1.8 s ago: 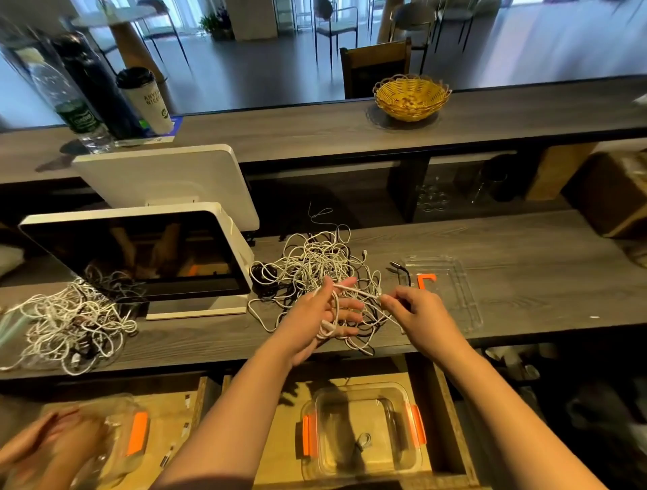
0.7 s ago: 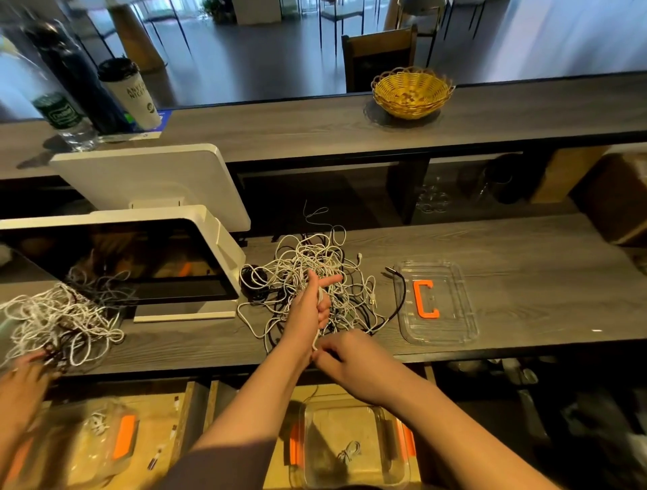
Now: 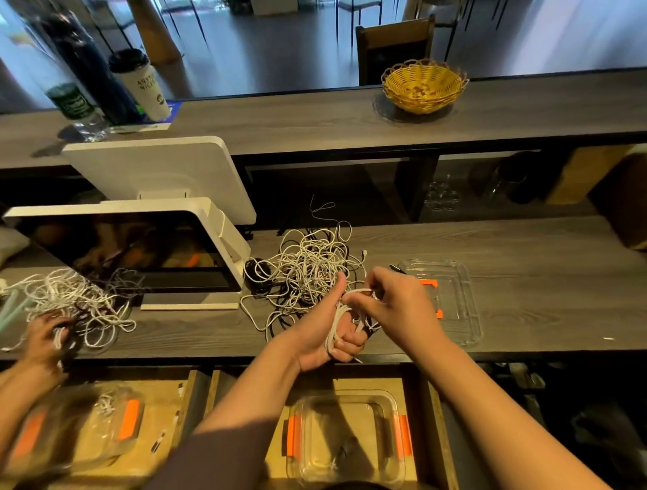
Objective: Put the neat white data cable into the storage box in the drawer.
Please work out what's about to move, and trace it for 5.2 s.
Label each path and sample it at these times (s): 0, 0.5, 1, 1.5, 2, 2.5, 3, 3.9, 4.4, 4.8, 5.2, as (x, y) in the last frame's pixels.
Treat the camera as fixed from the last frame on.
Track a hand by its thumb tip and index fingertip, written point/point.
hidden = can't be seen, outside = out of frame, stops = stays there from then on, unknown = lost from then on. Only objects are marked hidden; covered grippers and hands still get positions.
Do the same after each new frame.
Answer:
white data cable: (342, 318) (338, 303) (309, 298) (290, 294) (307, 292) (282, 278) (275, 277) (279, 278) (288, 275) (284, 269) (293, 278)
left hand: (349, 274)/(379, 311) (345, 285)/(364, 291) (291, 266)/(314, 258) (259, 264)/(286, 250) (322, 283)/(326, 299) (295, 263)/(295, 290) (274, 272)/(275, 303) (296, 266)/(288, 294) (285, 268)/(283, 303) (295, 259)/(304, 274) (282, 236)/(321, 241)
right hand: (343, 297)/(368, 296) (363, 284)/(372, 293) (358, 286)/(369, 302) (360, 297)/(364, 306) (326, 286)/(333, 291) (333, 279)/(338, 282) (344, 217)/(338, 206) (340, 289)/(337, 288) (364, 204)/(356, 196) (333, 233)/(327, 227) (328, 259)/(311, 269)

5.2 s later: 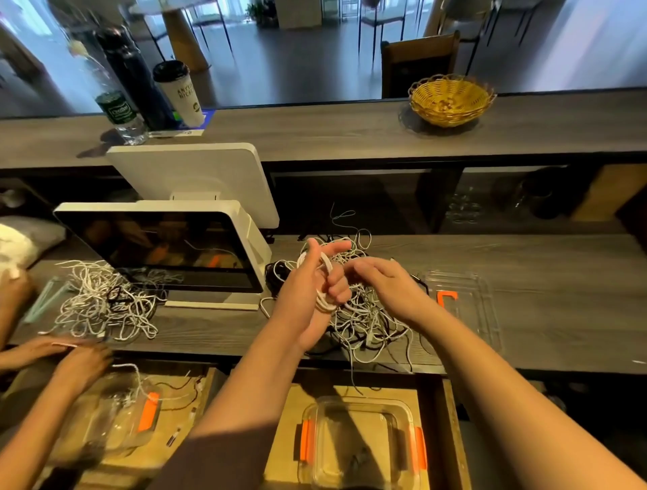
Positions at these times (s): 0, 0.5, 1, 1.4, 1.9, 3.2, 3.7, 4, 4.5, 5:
white data cable: (322, 281) (320, 278) (319, 300) (342, 303) (353, 330) (343, 310) (336, 319) (324, 321) (358, 344) (393, 375)
left hand: (315, 240)/(352, 246) (290, 243)/(321, 230) (290, 259)/(320, 250) (340, 263)/(373, 276) (363, 274)/(394, 326) (318, 275)/(357, 267) (312, 279)/(347, 283) (304, 274)/(338, 280) (361, 291)/(388, 347) (420, 356)/(432, 398)
right hand: (356, 264)/(339, 273) (360, 276)/(361, 302) (332, 325)/(344, 349) (334, 340)/(337, 349) (355, 306)/(373, 297) (373, 313)/(377, 331) (356, 343)/(355, 353) (338, 370)/(343, 385) (348, 364)/(359, 361) (396, 318)/(403, 316)

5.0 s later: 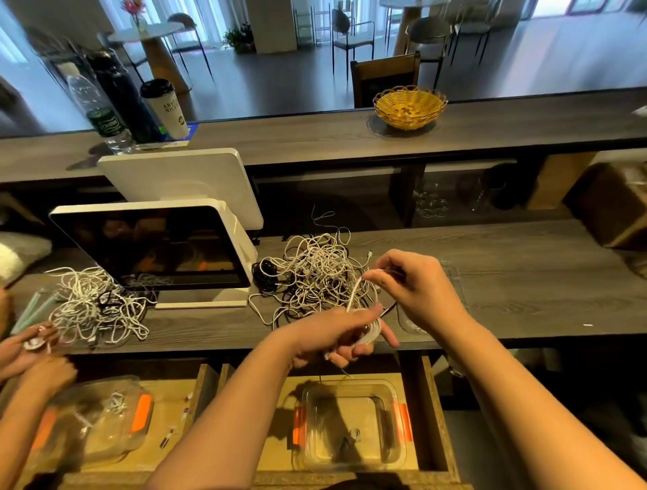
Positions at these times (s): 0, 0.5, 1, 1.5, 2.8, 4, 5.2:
white data cable: (364, 321) (345, 295) (336, 287) (351, 288) (370, 304) (356, 299) (344, 268)
left hand: (383, 300)/(397, 339) (350, 268)/(367, 279) (311, 256)/(344, 252) (334, 251)/(364, 263) (372, 271)/(359, 302) (352, 260)/(349, 294) (341, 266)/(345, 274)
right hand: (363, 275)/(370, 274) (367, 273)/(375, 289) (352, 279)/(349, 300) (346, 285)/(337, 309) (369, 305)/(365, 316) (352, 264)/(347, 266) (361, 285)/(366, 301)

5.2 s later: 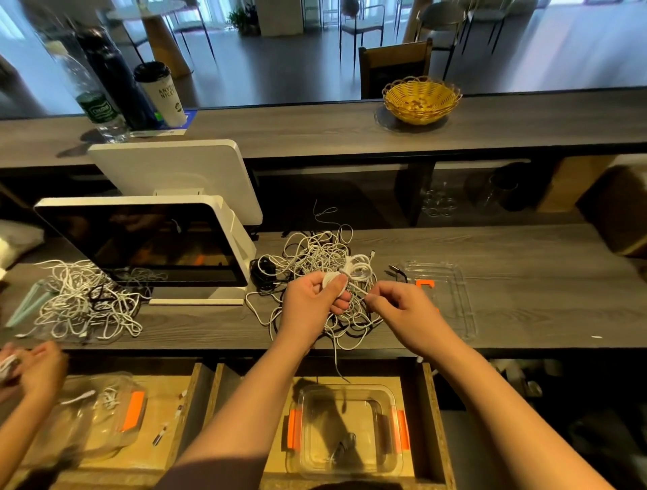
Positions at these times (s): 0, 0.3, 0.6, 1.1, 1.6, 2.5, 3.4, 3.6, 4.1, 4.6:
white data cable: (347, 277) (362, 300) (381, 322) (359, 263) (342, 278) (352, 267) (345, 287) (353, 286) (367, 299) (372, 296)
left hand: (343, 275)/(347, 283) (363, 300)/(362, 302) (373, 326)/(375, 326) (352, 271)/(358, 271) (335, 281)/(339, 286) (343, 280)/(349, 276) (337, 295)/(344, 289) (352, 297)/(361, 289) (370, 304)/(374, 298) (370, 302)/(368, 289)
right hand: (364, 296)/(369, 313) (373, 292)/(377, 305) (372, 302)/(382, 301) (373, 279)/(381, 308) (352, 296)/(353, 304) (371, 283)/(369, 291) (343, 304)/(326, 296) (351, 273)/(349, 280) (372, 270)/(362, 260) (377, 280)/(365, 285)

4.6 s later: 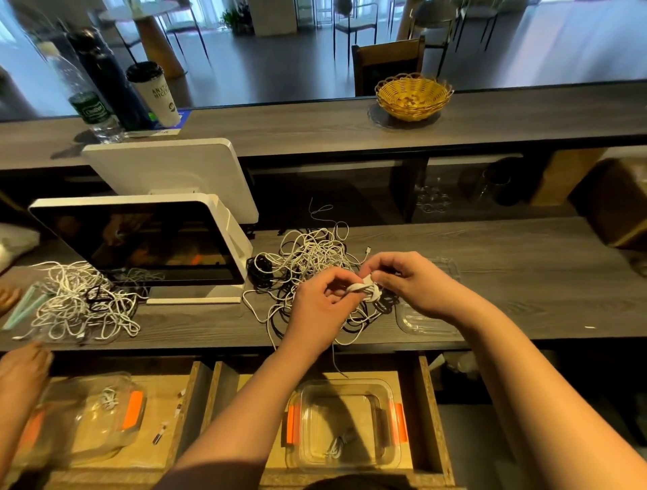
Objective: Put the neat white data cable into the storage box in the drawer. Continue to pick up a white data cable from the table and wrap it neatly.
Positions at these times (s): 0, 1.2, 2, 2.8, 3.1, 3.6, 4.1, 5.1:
white data cable: (366, 289) (366, 277) (372, 298) (376, 294) (361, 311) (337, 388) (326, 414) (326, 414)
left hand: (364, 295)/(362, 282) (358, 282)/(357, 268) (372, 297)/(375, 318) (352, 292)/(343, 312) (351, 312)/(349, 316) (331, 390)/(330, 383) (315, 410)/(318, 408) (308, 300)/(310, 306)
right hand: (371, 273)/(359, 279) (369, 284)/(367, 265) (370, 310)/(364, 292) (386, 294)/(373, 291) (374, 314)/(366, 309) (340, 397)/(346, 389) (350, 404)/(354, 388) (313, 315)/(314, 316)

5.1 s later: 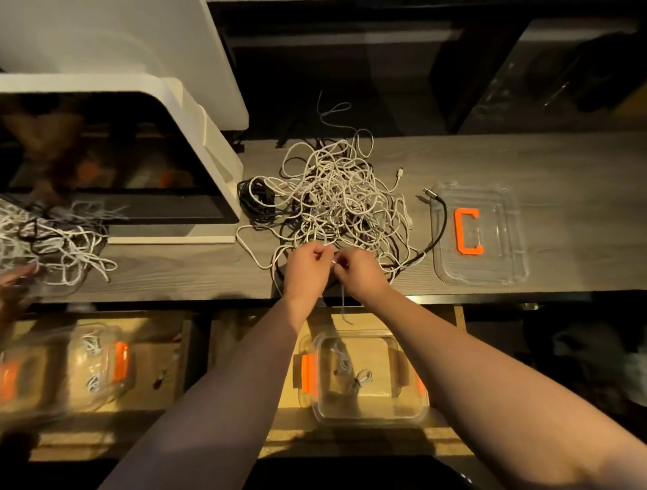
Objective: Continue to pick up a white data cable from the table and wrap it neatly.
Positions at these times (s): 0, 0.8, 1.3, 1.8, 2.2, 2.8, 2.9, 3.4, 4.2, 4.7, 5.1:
white data cable: (335, 261) (356, 251) (379, 261) (381, 274) (375, 251) (323, 198) (325, 193) (339, 196) (330, 184) (327, 184) (337, 168)
left hand: (329, 247)/(332, 256) (351, 255)/(356, 249) (319, 262)/(326, 312) (339, 258)/(347, 268) (368, 253)/(376, 292) (271, 229)/(282, 259) (271, 230)/(282, 260) (345, 198)/(338, 180) (300, 182)/(293, 228) (297, 208)/(293, 210) (341, 172)/(342, 187)
right hand: (335, 265)/(335, 266) (361, 243)/(346, 241) (436, 230)/(432, 250) (417, 275)/(405, 276) (377, 253)/(378, 253) (376, 154)/(368, 159) (383, 135)/(369, 133) (347, 192)/(336, 189) (357, 181)/(354, 182) (365, 108)/(357, 105) (339, 164)/(331, 159)

